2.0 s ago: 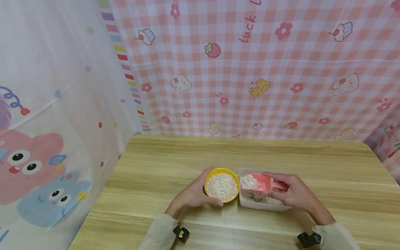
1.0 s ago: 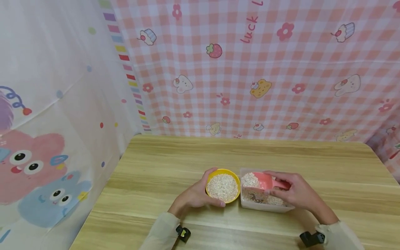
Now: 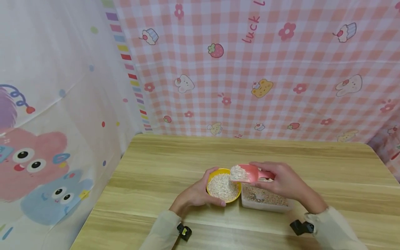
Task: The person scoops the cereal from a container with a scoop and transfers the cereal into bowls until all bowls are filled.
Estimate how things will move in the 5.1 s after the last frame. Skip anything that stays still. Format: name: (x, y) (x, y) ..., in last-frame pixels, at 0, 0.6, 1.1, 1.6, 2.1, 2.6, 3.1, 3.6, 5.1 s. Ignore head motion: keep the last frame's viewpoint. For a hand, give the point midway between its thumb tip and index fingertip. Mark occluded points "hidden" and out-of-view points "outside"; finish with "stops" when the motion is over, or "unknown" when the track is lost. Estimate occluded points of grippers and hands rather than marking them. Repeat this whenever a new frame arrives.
pink plastic scoop: (251, 174) (243, 173) (238, 174) (237, 174) (236, 174) (237, 171) (249, 168) (265, 177) (278, 185)
right hand: (248, 173) (238, 172) (232, 173) (230, 174) (229, 173) (231, 167) (243, 167) (260, 175) (272, 185)

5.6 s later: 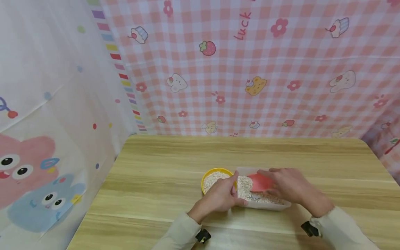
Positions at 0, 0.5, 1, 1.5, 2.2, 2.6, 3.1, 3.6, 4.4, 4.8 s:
pink plastic scoop: (264, 183) (257, 187) (257, 191) (258, 191) (260, 187) (260, 186) (261, 184) stops
left hand: (239, 183) (239, 183) (239, 182) (239, 182) (239, 183) (239, 183) (239, 182) (239, 182) (220, 173) (212, 172)
right hand: (258, 181) (251, 185) (250, 188) (253, 187) (255, 184) (258, 182) (258, 181) stops

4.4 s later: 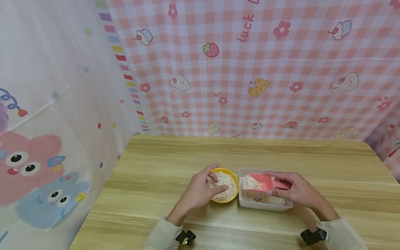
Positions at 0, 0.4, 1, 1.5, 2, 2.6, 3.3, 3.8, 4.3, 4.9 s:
pink plastic scoop: (264, 183) (265, 183) (264, 182) (264, 181) (264, 181) (264, 181) (260, 178) (254, 177) (249, 180) (246, 181)
left hand: (222, 173) (214, 172) (213, 177) (215, 180) stops
right hand: (262, 180) (262, 180) (262, 179) (262, 179) (263, 179) (263, 179) (256, 176) (250, 176) (244, 178) (240, 180)

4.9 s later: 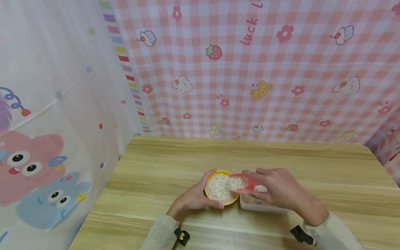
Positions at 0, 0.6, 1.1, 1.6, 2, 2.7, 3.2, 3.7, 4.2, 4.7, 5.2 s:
pink plastic scoop: (248, 183) (246, 183) (245, 179) (243, 175) (248, 175) (270, 183) (279, 189) (275, 193) (263, 195) (257, 191) (256, 186)
left hand: (218, 183) (218, 182) (218, 183) (218, 182) (218, 182) (218, 183) (217, 176) (237, 181) (243, 185) stops
right hand: (242, 182) (239, 182) (240, 178) (244, 174) (246, 174) (265, 180) (273, 186) (270, 192) (258, 194) (256, 188) (252, 184)

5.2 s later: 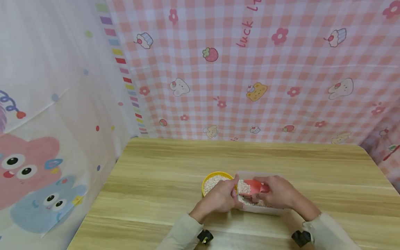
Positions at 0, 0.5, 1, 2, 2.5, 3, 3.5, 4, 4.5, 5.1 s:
pink plastic scoop: (253, 187) (255, 191) (259, 189) (262, 186) (263, 184) (263, 184) (263, 183) (263, 183) (261, 182) (251, 175)
left hand: (239, 186) (239, 186) (239, 186) (234, 184) (220, 178) (210, 177) (214, 184) stops
right hand: (249, 185) (252, 187) (257, 186) (259, 183) (261, 182) (260, 181) (260, 181) (261, 181) (259, 181) (248, 174)

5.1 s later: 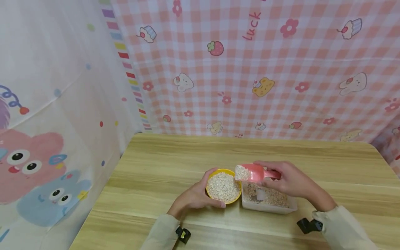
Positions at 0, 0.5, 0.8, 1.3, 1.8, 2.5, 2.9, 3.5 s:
pink plastic scoop: (256, 173) (247, 170) (243, 171) (241, 172) (244, 169) (262, 177) (264, 185) (262, 189)
right hand: (252, 172) (244, 168) (239, 169) (236, 171) (242, 168) (257, 176) (260, 182) (259, 187)

